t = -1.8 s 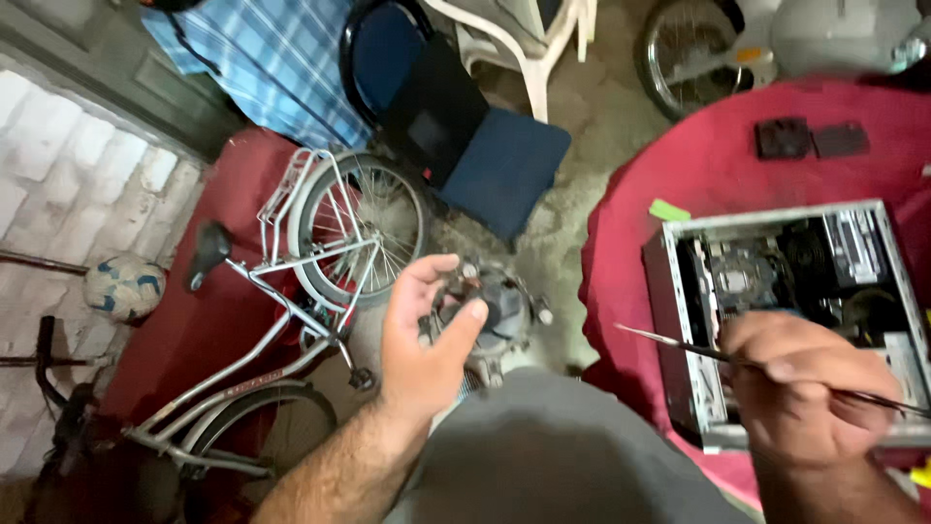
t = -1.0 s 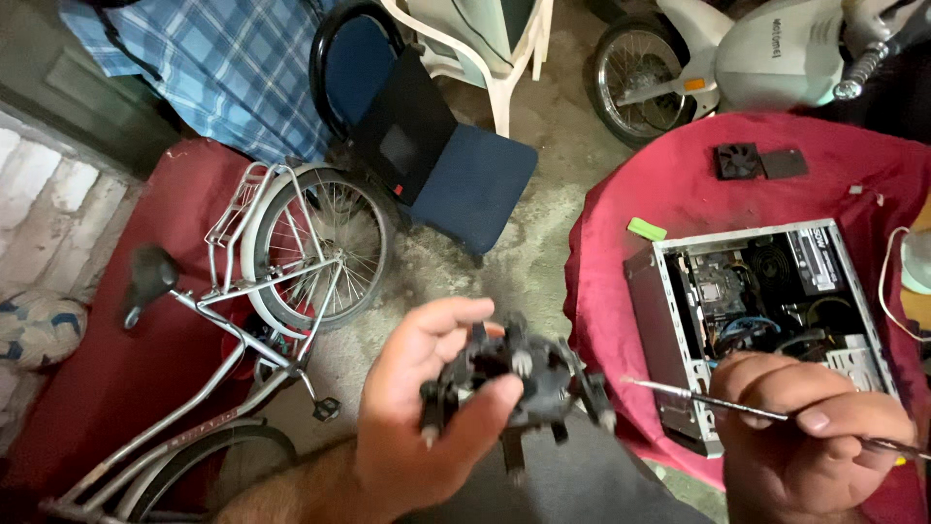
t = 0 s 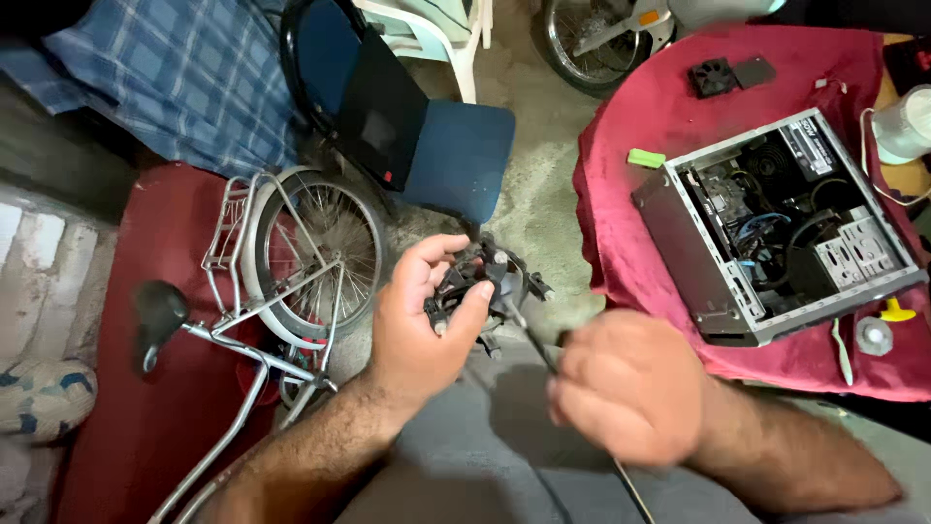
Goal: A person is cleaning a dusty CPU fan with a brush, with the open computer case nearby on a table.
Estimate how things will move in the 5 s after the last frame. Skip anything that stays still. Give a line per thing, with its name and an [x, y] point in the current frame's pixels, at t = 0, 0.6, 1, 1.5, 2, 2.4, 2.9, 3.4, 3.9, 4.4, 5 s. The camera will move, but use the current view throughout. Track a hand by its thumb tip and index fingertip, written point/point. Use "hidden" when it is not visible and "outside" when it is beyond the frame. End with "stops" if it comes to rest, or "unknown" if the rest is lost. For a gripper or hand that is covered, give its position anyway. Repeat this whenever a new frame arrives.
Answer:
dusty round black CPU fan: [487, 284] [465, 293] [494, 274] [563, 225] [695, 133] [635, 147] [575, 191] [556, 194] [564, 202] [562, 201] [553, 201]
thin black paintbrush: [582, 410] [562, 419] [603, 362] [805, 197] [863, 120] [878, 140] [716, 226] [663, 255] [710, 254] [675, 254] [655, 234]
left hand: [483, 286]/[464, 241] [459, 291]/[441, 249] [487, 271]/[468, 230] [563, 229]/[540, 193] [688, 137]/[656, 81] [643, 150]/[613, 112] [573, 195]/[560, 152] [557, 202]/[544, 153] [567, 200]/[552, 157] [562, 199]/[550, 160] [555, 202]/[545, 165]
right hand: [553, 381]/[558, 375] [524, 393]/[531, 377] [563, 336]/[567, 324] [796, 206]/[777, 207] [910, 108]/[875, 123] [910, 134]/[878, 137] [683, 223]/[677, 226] [635, 248]/[636, 242] [683, 242]/[660, 246] [671, 247]/[634, 233] [672, 247]/[615, 228]

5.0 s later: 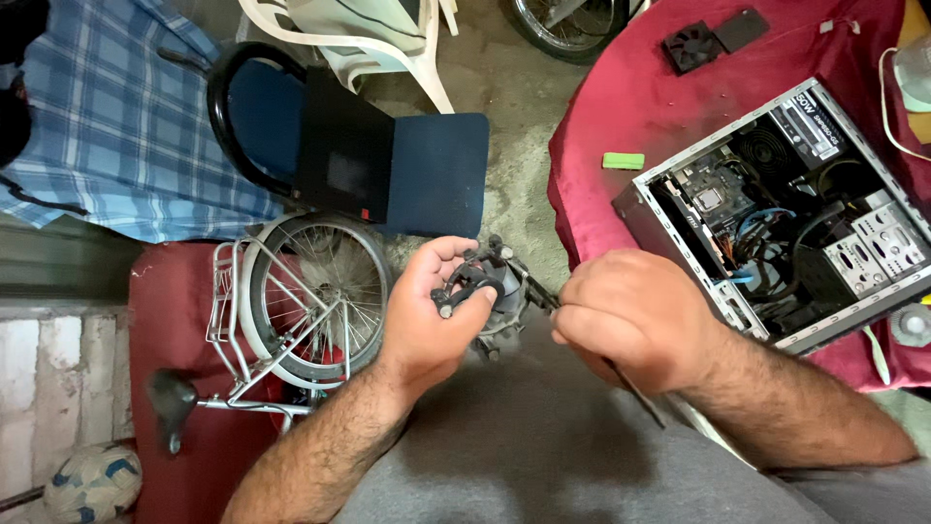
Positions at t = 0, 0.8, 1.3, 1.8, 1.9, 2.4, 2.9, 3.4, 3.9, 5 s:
dusty round black CPU fan: [489, 288] [488, 312] [529, 363] [520, 303] [517, 303] [505, 307] [504, 304] [501, 298] [504, 302] [538, 297]
thin black paintbrush: [589, 339] [792, 288] [789, 301] [674, 382] [679, 383] [658, 388] [644, 389] [644, 372] [640, 359] [601, 231]
left hand: [490, 292]/[475, 248] [474, 317]/[465, 260] [524, 360]/[508, 281] [518, 309]/[505, 255] [516, 304]/[498, 253] [506, 310]/[489, 262] [509, 303]/[489, 257] [501, 294]/[485, 255] [502, 297]/[494, 259] [479, 286]/[515, 244]
right hand: [606, 361]/[548, 330] [848, 322]/[824, 308] [843, 320]/[810, 305] [625, 374]/[621, 358] [672, 392]/[632, 363] [613, 398]/[608, 381] [619, 394]/[592, 366] [605, 364]/[603, 349] [608, 364]/[587, 348] [546, 371]/[580, 257]

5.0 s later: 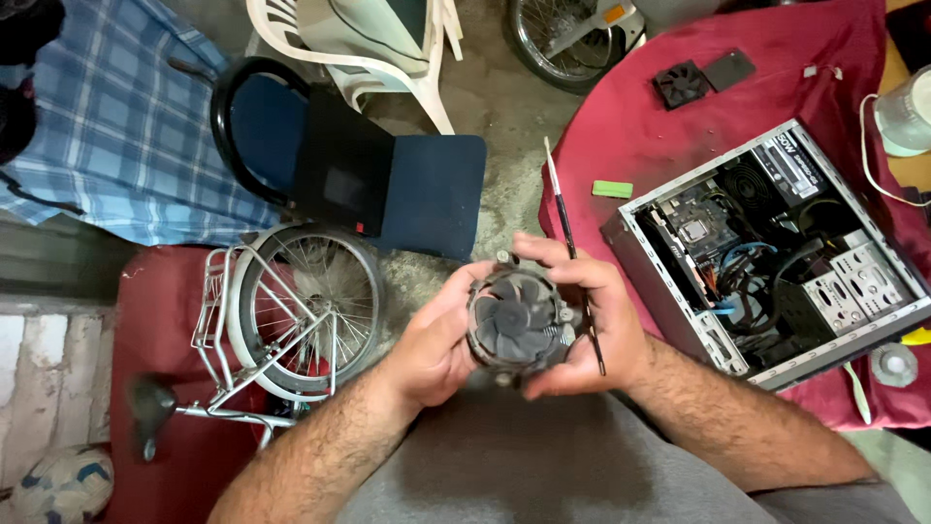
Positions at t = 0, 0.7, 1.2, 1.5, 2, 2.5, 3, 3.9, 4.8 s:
dusty round black CPU fan: [514, 317] [486, 302] [478, 384] [481, 336] [492, 352] [486, 350] [489, 334] [488, 319] [525, 305]
thin black paintbrush: [575, 256] [554, 246] [693, 270] [659, 351] [621, 397] [607, 365] [631, 349] [641, 337] [705, 333]
left hand: [457, 303]/[497, 264] [503, 361]/[461, 252] [428, 449]/[498, 320] [450, 368]/[488, 288] [471, 391]/[495, 303] [475, 403]/[477, 299] [481, 375]/[481, 284] [474, 362]/[475, 273] [509, 350]/[512, 262]
right hand: [517, 392]/[553, 280] [486, 368]/[537, 255] [709, 342]/[684, 311] [684, 359]/[641, 356] [574, 397]/[565, 388] [567, 376]/[555, 366] [568, 360]/[561, 347] [598, 349]/[581, 349] [649, 332]/[629, 320]

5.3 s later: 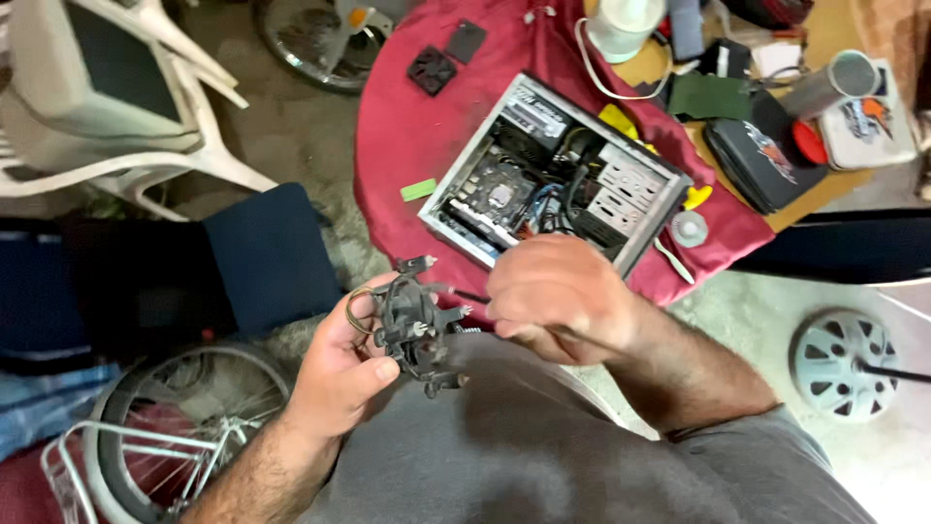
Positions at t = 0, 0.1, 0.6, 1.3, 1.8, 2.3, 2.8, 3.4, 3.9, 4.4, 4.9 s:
dusty round black CPU fan: [412, 325] [423, 318] [428, 350] [333, 490] outside [549, 438] [593, 449] [536, 486] [504, 511] [503, 499] [527, 489]
thin black paintbrush: [545, 320] [581, 329] [566, 389] outside outside outside [845, 504] outside outside outside [697, 498]
left hand: [393, 364]/[401, 281] [411, 350]/[414, 273] [414, 377]/[430, 299] [303, 515]/[355, 435] outside [519, 436]/[588, 430] [598, 505]/[608, 435] outside/[543, 462] outside/[508, 442] [474, 495]/[507, 432] [494, 477]/[531, 425]
right hand: [497, 331]/[484, 321] [531, 318]/[516, 321] [515, 384]/[507, 370] outside outside outside [822, 503]/[791, 490] outside outside [608, 518]/[587, 497] [640, 496]/[617, 483]

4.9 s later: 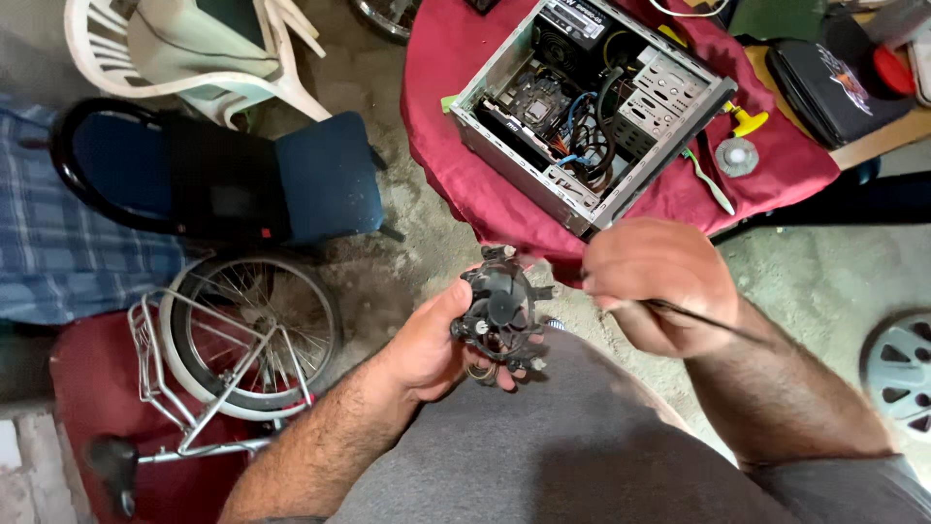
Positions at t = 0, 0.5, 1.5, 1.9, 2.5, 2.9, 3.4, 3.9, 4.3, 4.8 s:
dusty round black CPU fan: [502, 311] [485, 315] [256, 360] [278, 330] [353, 216] [357, 214] [317, 260] [310, 290] [323, 290] [342, 288]
thin black paintbrush: [655, 304] [613, 241] [292, 282] [289, 233] [404, 127] [515, 109] [460, 188] [438, 261] [461, 262] [453, 233]
left hand: [468, 283]/[516, 267] [449, 293]/[504, 297] [231, 318]/[304, 372] [241, 284]/[341, 302] [379, 266]/[329, 178] [408, 253]/[324, 178] [363, 303]/[287, 233] [356, 331]/[293, 256] [363, 334]/[306, 248] [384, 344]/[323, 252]
right hand: [599, 302]/[579, 292] [621, 250]/[587, 244] [313, 424]/[254, 307] [323, 357]/[253, 271] [416, 253]/[397, 143] [483, 129]/[456, 109] [418, 217]/[408, 225] [390, 268]/[373, 260] [398, 279]/[400, 282] [393, 249]/[403, 261]

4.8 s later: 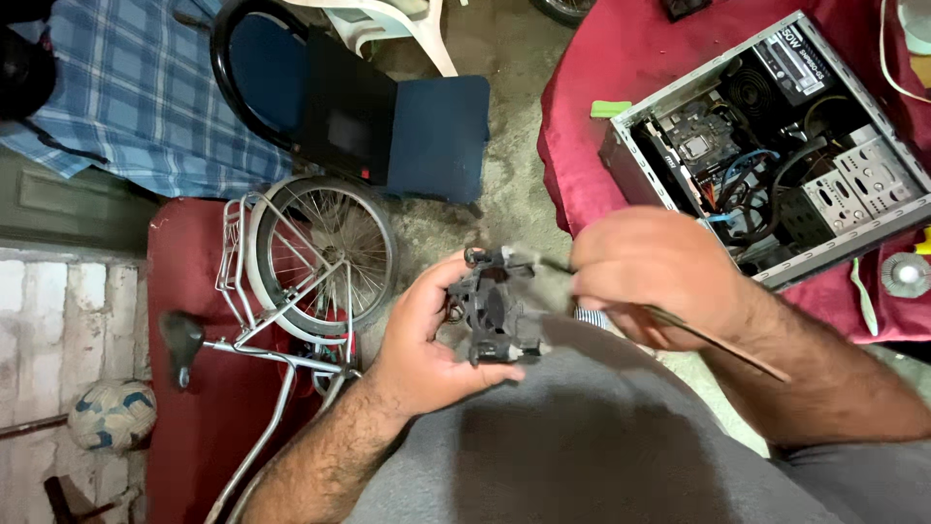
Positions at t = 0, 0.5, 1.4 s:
dusty round black CPU fan: [492, 306] [478, 296] [483, 288]
thin black paintbrush: [650, 310] [658, 286] [651, 291]
left hand: [519, 379]/[481, 261] [504, 365]/[457, 254] [502, 357]/[461, 247]
right hand: [579, 303]/[574, 311] [602, 291]/[583, 291] [593, 294]/[571, 291]

